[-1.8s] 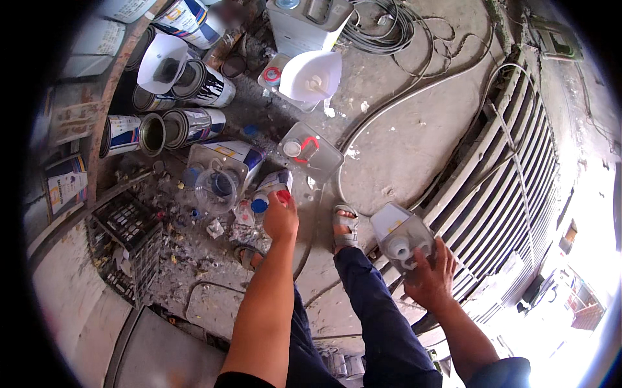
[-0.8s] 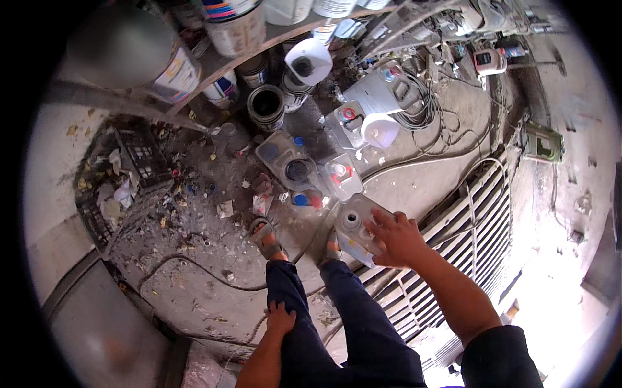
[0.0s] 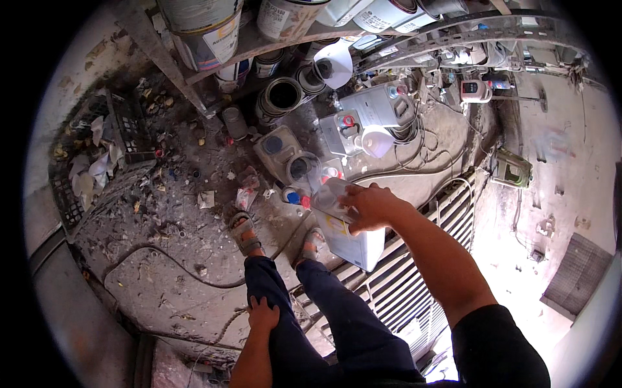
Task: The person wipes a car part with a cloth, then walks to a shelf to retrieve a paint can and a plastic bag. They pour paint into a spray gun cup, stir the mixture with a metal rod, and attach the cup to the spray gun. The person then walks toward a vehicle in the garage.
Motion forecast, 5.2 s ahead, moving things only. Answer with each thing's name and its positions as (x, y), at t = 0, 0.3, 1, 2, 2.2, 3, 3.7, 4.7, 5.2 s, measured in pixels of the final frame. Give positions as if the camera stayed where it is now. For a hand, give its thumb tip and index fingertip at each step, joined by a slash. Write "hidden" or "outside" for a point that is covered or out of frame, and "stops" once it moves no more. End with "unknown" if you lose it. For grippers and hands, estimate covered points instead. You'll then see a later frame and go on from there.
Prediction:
rectangular metal solvent can: (348, 225) (348, 225) (347, 229) (349, 231) (348, 231) (326, 243) (223, 192) (218, 165) (218, 165)
right hand: (358, 233)/(344, 202) (355, 229)/(343, 200) (351, 227)/(339, 203) (353, 228)/(341, 203) (352, 229)/(339, 203) (350, 275)/(334, 241) (233, 225)/(224, 187) (286, 234)/(274, 215) (347, 274)/(339, 258)

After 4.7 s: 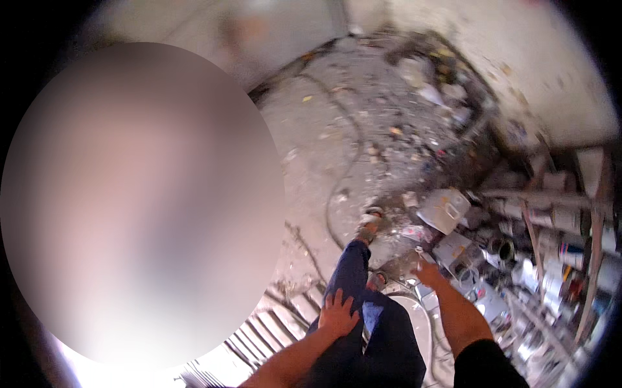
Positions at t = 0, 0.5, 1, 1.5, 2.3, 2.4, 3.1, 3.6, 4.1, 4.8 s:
flat metal stirring stick: hidden hidden hidden hidden (177, 221) (175, 221) (201, 223) (190, 229) (195, 234) (201, 231)
left hand: (355, 313)/(348, 298) (300, 336)/(289, 324) (261, 328)/(258, 320) (245, 323)/(246, 319) (230, 308)/(233, 309) (230, 307)/(233, 307) (237, 312)/(239, 311) (238, 313)/(240, 312) stops
right hand: (407, 275)/(415, 261) (384, 330)/(390, 320) (277, 289)/(290, 289) (183, 226)/(185, 222) (176, 216)/(182, 214) (174, 216)/(181, 213) (213, 231)/(206, 224) (197, 237)/(195, 228) (200, 237)/(204, 239) (211, 245)/(215, 244)

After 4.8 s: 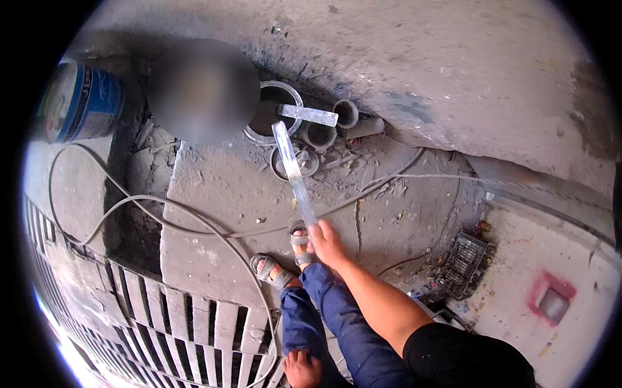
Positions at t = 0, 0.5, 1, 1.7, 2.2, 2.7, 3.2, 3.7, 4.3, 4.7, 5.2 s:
flat metal stirring stick: (294, 175) (312, 191) (304, 162) (304, 139) (341, 199) (428, 288) (466, 301) (472, 313) (461, 293) (466, 289) (471, 291)
left hand: (314, 359)/(307, 352) (320, 357)/(312, 351) (319, 357)/(312, 351) (318, 356)/(311, 350) (305, 355)/(296, 346) (306, 364)/(292, 348) (389, 312)/(386, 302) (477, 266)/(474, 262) (467, 265)/(466, 265) (463, 264)/(463, 263) (463, 263)/(468, 258)
right hand: (311, 226)/(314, 229) (331, 232)/(335, 233) (327, 200)/(332, 204) (327, 176)/(330, 157) (367, 245)/(372, 227) (422, 324)/(417, 319) (455, 327)/(450, 326) (466, 327)/(464, 324) (467, 299)/(465, 297) (472, 294)/(468, 293) (474, 296)/(470, 295)

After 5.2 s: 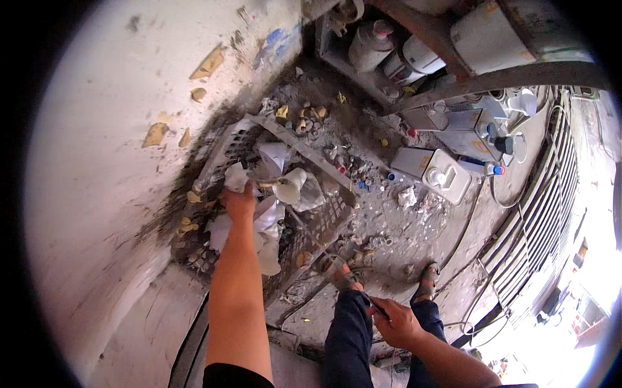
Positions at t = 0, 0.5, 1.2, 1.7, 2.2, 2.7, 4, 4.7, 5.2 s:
flat metal stirring stick: (356, 288) (356, 285) (354, 275) (293, 244) (311, 270) (342, 300) (354, 279) (397, 299) (375, 310)
crumpled white paper: (236, 178) (238, 173) (239, 185) (250, 225) (289, 249) (298, 235) (341, 245) (324, 242) (325, 237)
left hand: (250, 183)/(231, 184) (246, 183)/(242, 186) (240, 197)/(240, 191) (253, 238)/(248, 228) (289, 264)/(291, 233) (297, 260)/(302, 233) (335, 275)/(343, 234) (321, 274)/(330, 233) (318, 274)/(325, 234)
right hand: (377, 314)/(374, 299) (374, 316)/(372, 301) (371, 315)/(370, 301) (338, 315)/(338, 284) (345, 328)/(343, 299) (386, 357)/(379, 338) (389, 325)/(383, 332) (432, 337)/(403, 339) (420, 347)/(395, 355)

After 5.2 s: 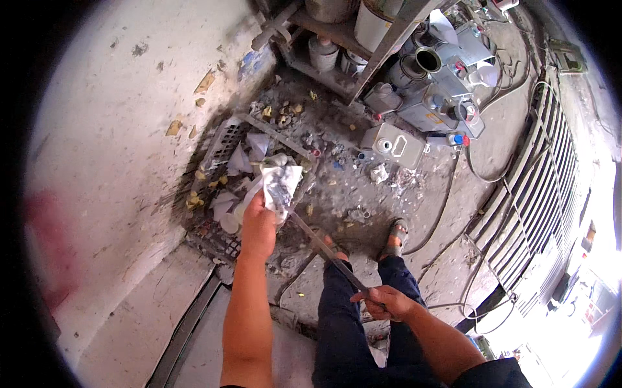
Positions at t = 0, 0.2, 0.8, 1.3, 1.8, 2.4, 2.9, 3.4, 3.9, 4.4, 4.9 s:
flat metal stirring stick: (328, 251) (327, 250) (318, 238) (351, 248) (476, 243) (557, 192) (533, 137) (513, 121) (513, 121) (517, 120) (529, 125)
crumpled white paper: (281, 189) (298, 197) (279, 200) (238, 196) hidden hidden hidden hidden hidden hidden hidden
left hand: (275, 213)/(279, 185) (271, 213)/(276, 186) (272, 220)/(276, 193) (217, 216)/(219, 217) (303, 195)/(331, 186) (452, 152)/(447, 158) (447, 140)/(435, 116) (452, 132)/(437, 111) (451, 129)/(441, 114) (454, 129)/(442, 109) (461, 128)/(445, 109)
right hand: (371, 287)/(353, 299) (368, 284)/(356, 296) (358, 286)/(367, 275) (386, 292)/(392, 273) (487, 261)/(489, 251) (567, 203)/(564, 200) (530, 145)/(535, 131) (513, 137)/(518, 117) (511, 132)/(516, 115) (513, 127)/(519, 114) (525, 129)/(531, 117)

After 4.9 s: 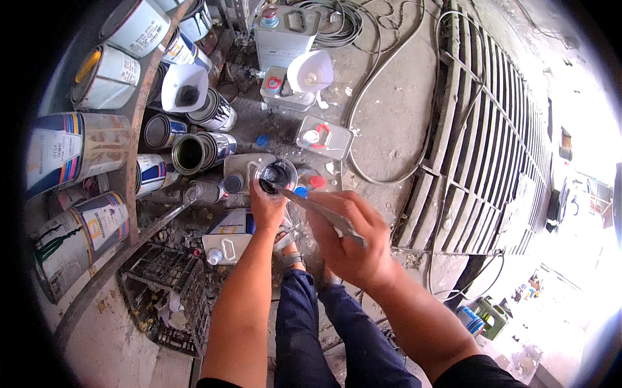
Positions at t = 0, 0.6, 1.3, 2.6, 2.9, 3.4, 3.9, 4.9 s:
flat metal stirring stick: (319, 210) (547, 374) hidden hidden hidden hidden hidden hidden
clear plastic mixing cup: (275, 179) (382, 289) outside outside hidden hidden hidden hidden
left hand: (291, 186)/(262, 172) (360, 267)/(343, 216) (467, 382)/(505, 359) (488, 370)/(528, 342) (490, 372)/(532, 346) (493, 369)/(532, 339) (497, 367)/(538, 338) (495, 373)/(536, 359)
right hand: (315, 221)/(316, 193) (536, 382)/(554, 373) unknown

